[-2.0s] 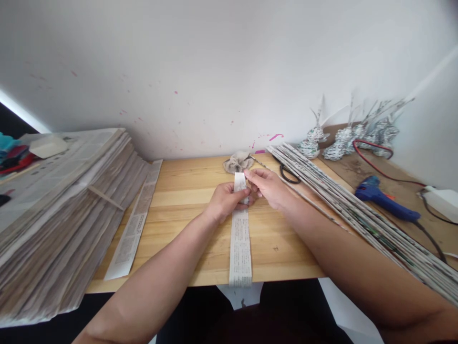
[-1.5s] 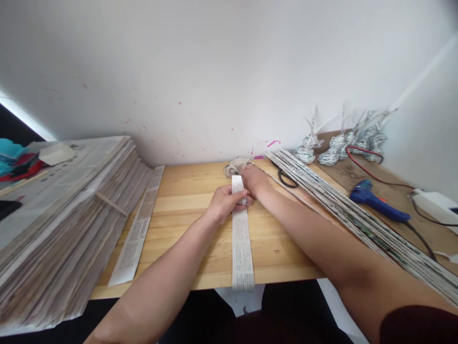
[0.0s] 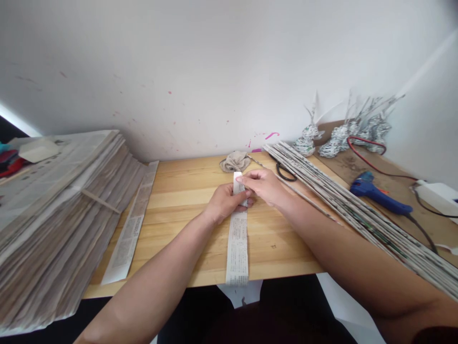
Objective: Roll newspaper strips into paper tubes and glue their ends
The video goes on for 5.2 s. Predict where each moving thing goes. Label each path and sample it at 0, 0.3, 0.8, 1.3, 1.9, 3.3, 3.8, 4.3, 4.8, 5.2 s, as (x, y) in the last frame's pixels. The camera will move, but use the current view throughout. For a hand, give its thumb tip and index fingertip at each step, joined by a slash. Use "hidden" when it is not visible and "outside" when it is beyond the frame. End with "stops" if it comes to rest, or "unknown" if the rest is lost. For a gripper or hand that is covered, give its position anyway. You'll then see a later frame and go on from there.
left hand: (255, 192)/(253, 195) (255, 191)/(253, 197) (256, 192)/(254, 193) (252, 192)/(252, 193) (254, 189)/(253, 193) (256, 195)/(257, 195) (256, 190)/(255, 200) (260, 196)/(260, 201) stops
right hand: (237, 178)/(240, 184) (235, 180)/(240, 184) (236, 176)/(247, 182) (239, 183)/(241, 187) (237, 179)/(243, 182) (238, 180)/(244, 183) (236, 181)/(244, 184) (236, 183)/(248, 185) (241, 181)/(239, 185) (241, 177)/(251, 181)

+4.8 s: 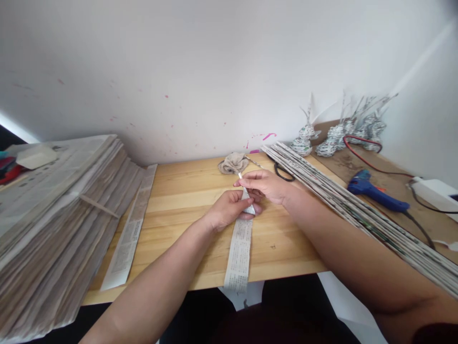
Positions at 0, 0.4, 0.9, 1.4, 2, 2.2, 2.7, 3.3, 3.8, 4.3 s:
left hand: (259, 199)/(261, 202) (260, 199)/(261, 204) (262, 199)/(263, 206) (263, 200)/(262, 208) (252, 192)/(257, 191) (249, 189)/(254, 189) (251, 192)/(255, 193) (257, 199)/(258, 200) stops
right hand: (239, 182)/(237, 187) (239, 178)/(249, 183) (241, 178)/(246, 180) (240, 173)/(247, 179) (227, 171)/(229, 170) (228, 168)/(230, 170) (233, 172)/(226, 180) (233, 173)/(240, 179) (235, 173)/(241, 177) (236, 174)/(237, 180)

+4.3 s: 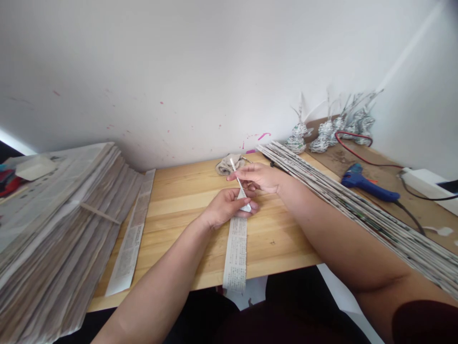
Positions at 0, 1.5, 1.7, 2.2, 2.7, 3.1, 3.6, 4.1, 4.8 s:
newspaper strip rolled into a tube: (238, 223) (239, 222) (237, 222) (238, 221) (239, 221) (239, 221) (246, 214) stops

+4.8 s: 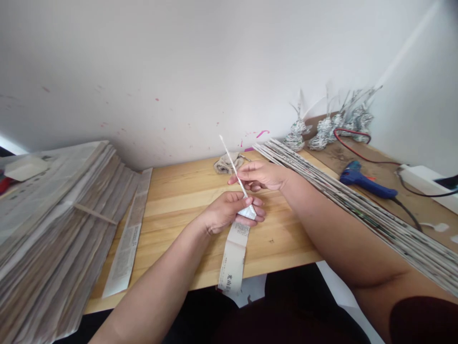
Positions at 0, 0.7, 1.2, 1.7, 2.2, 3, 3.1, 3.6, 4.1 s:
thin rolled paper tube: hidden hidden hidden hidden hidden (302, 191) (302, 191) (299, 188) (296, 216)
left hand: (255, 199)/(262, 204) (255, 199)/(262, 204) (256, 200)/(263, 205) (256, 200)/(263, 205) (256, 200)/(263, 206) (258, 206)/(267, 213) (258, 207)/(267, 214) (257, 204)/(265, 211) (252, 199)/(260, 204)
right hand: (235, 174)/(234, 183) (236, 170)/(236, 179) (236, 171)/(238, 177) (238, 167)/(242, 175) (239, 166)/(237, 174) (224, 174)/(228, 162) (225, 170)/(227, 165) (233, 171)/(240, 170) (248, 162)/(248, 164)

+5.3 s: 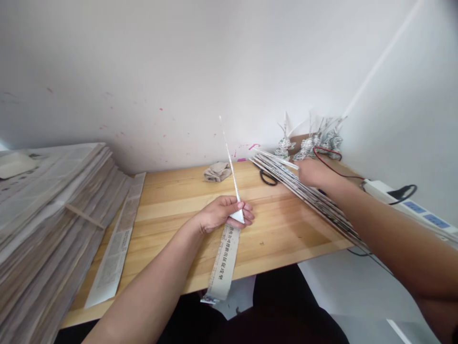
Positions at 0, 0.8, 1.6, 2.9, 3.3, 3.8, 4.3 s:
newspaper strip rolled into a tube: (238, 215) (238, 215) (238, 216) (239, 215) (240, 215) (235, 207) (224, 198)
thin rolled paper tube: (336, 196) (352, 204) (354, 204) (320, 191) (326, 190) (333, 194) (331, 188)
left hand: (247, 204)/(251, 209) (247, 204)/(251, 210) (248, 206)/(252, 211) (247, 204)/(253, 209) (248, 205)/(252, 210) (239, 197)/(245, 201) (228, 187)/(232, 188)
right hand: (297, 173)/(294, 171) (295, 172)/(298, 175) (295, 169)/(300, 175) (235, 178)/(231, 185) (238, 174)/(238, 182) (260, 174)/(262, 171) (258, 182)/(247, 165)

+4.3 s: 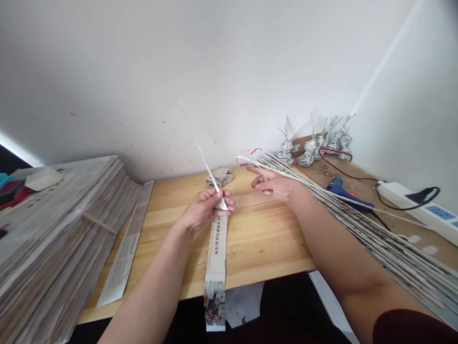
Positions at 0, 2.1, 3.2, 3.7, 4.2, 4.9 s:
newspaper strip rolled into a tube: (222, 204) (180, 288) (248, 223) (245, 225) (245, 223) (241, 221)
thin rolled paper tube: (333, 194) (347, 203) (353, 205) stops
left hand: (225, 194)/(230, 195) (206, 317)/(227, 315) (255, 212)/(260, 215) (251, 215)/(258, 218) (251, 215)/(257, 217) (250, 212)/(253, 217)
right hand: (257, 188)/(247, 171) (276, 165)/(275, 164) (242, 183)/(237, 191) (239, 180)/(239, 188) (238, 183)/(243, 189) (236, 204)/(235, 202)

